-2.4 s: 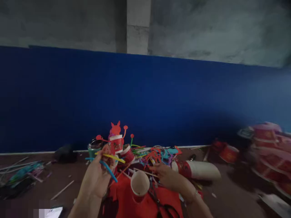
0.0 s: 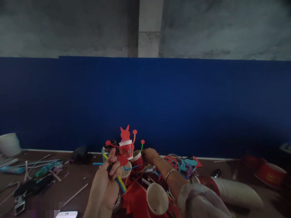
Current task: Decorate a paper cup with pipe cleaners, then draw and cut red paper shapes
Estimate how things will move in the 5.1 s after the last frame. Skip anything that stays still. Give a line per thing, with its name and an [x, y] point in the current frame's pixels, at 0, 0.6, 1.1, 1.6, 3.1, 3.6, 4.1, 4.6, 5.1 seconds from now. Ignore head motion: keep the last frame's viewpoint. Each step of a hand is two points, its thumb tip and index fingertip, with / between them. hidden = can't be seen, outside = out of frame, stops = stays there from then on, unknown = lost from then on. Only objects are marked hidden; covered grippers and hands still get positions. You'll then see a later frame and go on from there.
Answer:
bunch of yellow and blue bendy straws: [116, 176] [118, 174] [133, 173] [132, 173] [129, 171] [140, 180] [157, 191] [135, 174] [138, 172]
blue bendy straw: hidden [151, 149] [163, 152] [167, 163] hidden hidden hidden hidden hidden
pale pink straw: hidden hidden hidden hidden [155, 150] [164, 165] [165, 191] [153, 198] [160, 172]
left hand: [114, 159]/[113, 149] [116, 158]/[116, 150] [135, 158]/[137, 153] [134, 159]/[135, 153] [130, 158]/[132, 150] [143, 162]/[145, 157] [159, 174]/[162, 174] [130, 164]/[132, 160] [134, 166]/[137, 160]

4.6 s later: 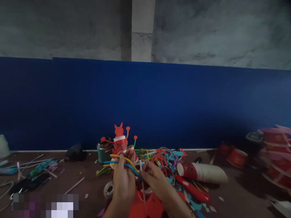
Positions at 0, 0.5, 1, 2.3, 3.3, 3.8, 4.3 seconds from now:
bunch of yellow and blue bendy straws: [127, 163] [130, 161] [135, 161] [149, 172] [159, 176] [159, 175] [157, 174]
pale pink straw: [143, 180] [148, 159] [154, 155] [153, 179] [157, 170] stops
left hand: [124, 156]/[125, 151] [127, 156]/[129, 151] [137, 159]/[136, 150] [151, 159]/[156, 170] [163, 173]/[167, 177] [161, 167]/[166, 179] [162, 168]/[162, 174]
right hand: [138, 169]/[143, 172] [145, 157]/[148, 164] [152, 154]/[152, 158] [151, 165]/[151, 169] [157, 160]/[156, 170] [155, 161]/[156, 165] [155, 160]/[154, 159]

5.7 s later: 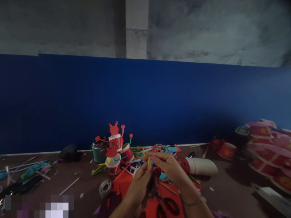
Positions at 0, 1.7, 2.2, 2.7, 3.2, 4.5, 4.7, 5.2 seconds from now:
bunch of yellow and blue bendy straws: [150, 167] [140, 164] [143, 165] [113, 147] [111, 147] [132, 157] [134, 158] [131, 157]
roll of clear tape: [105, 188] [105, 188] [105, 188] hidden hidden [142, 161] [147, 163] [146, 160]
left hand: [154, 162]/[157, 164] [146, 158]/[146, 165] [149, 159]/[148, 166] [119, 143]/[120, 150] [118, 142]/[119, 150] [144, 156]/[143, 154] [146, 160]/[143, 153] [143, 157]/[140, 151]

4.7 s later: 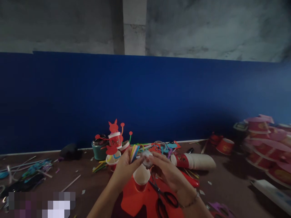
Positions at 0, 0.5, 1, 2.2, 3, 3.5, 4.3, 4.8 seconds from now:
bunch of yellow and blue bendy straws: [134, 154] [131, 154] [137, 157] [141, 154] [144, 156] stops
left hand: [146, 156]/[143, 150] [143, 154]/[140, 148] [145, 157]/[146, 158] [144, 153]/[144, 165] [147, 155]/[144, 168] [144, 160]/[148, 163] [144, 166]/[147, 162] [144, 158]/[145, 166]
right hand: [147, 156]/[145, 160] [145, 159]/[143, 162] [147, 162]/[145, 161] [151, 157]/[148, 149] [153, 160]/[147, 149] [152, 159]/[151, 145] [150, 163]/[149, 150] [149, 165]/[147, 151]

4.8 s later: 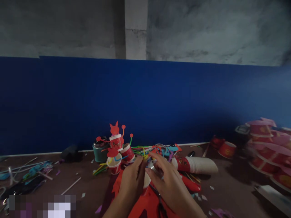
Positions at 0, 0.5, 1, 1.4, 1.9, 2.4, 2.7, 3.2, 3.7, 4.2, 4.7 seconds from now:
bunch of yellow and blue bendy straws: [146, 159] [146, 159] [145, 158] [145, 157] [146, 162] [144, 168] [143, 168] [142, 168] [143, 161] [143, 160] [143, 163]
roll of clear tape: [151, 163] [151, 164] [155, 169] [155, 167] [150, 167] [150, 167] [152, 162] [151, 163] [147, 168] [149, 169] [151, 168]
left hand: [145, 161]/[146, 169] [145, 157]/[141, 168] [143, 160]/[143, 169] [143, 158]/[143, 169] [148, 161]/[145, 174] [153, 176]/[149, 191] [154, 189]/[153, 200] [148, 176]/[147, 188] [144, 163]/[141, 172] [144, 159]/[140, 168] [152, 171]/[147, 181]
right hand: [150, 169]/[148, 153] [149, 165]/[145, 160] [152, 167]/[149, 163] [151, 166]/[149, 159] [146, 173]/[142, 163] [153, 164]/[145, 160] [151, 158]/[148, 151] [150, 164]/[147, 150] [148, 171]/[147, 161] [150, 172]/[150, 166] [154, 172]/[148, 160]

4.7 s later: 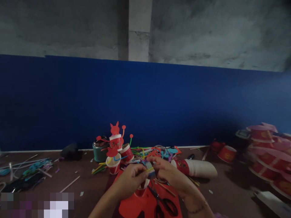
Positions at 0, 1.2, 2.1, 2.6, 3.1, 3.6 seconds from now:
bunch of yellow and blue bendy straws: [142, 164] hidden [139, 159] [143, 166] [139, 164] [139, 165]
roll of clear tape: [150, 170] [156, 160] [152, 169] [148, 167] [148, 163] [149, 165]
left hand: [151, 172]/[146, 182] [154, 186]/[149, 194] [143, 157]/[139, 165] [149, 165]/[144, 172] [153, 178]/[145, 184] [147, 183]/[145, 187]
right hand: [153, 173]/[147, 161] [155, 159]/[154, 149] [151, 173]/[150, 166] [152, 174]/[147, 161] [152, 163]/[149, 154] [151, 160]/[151, 153]

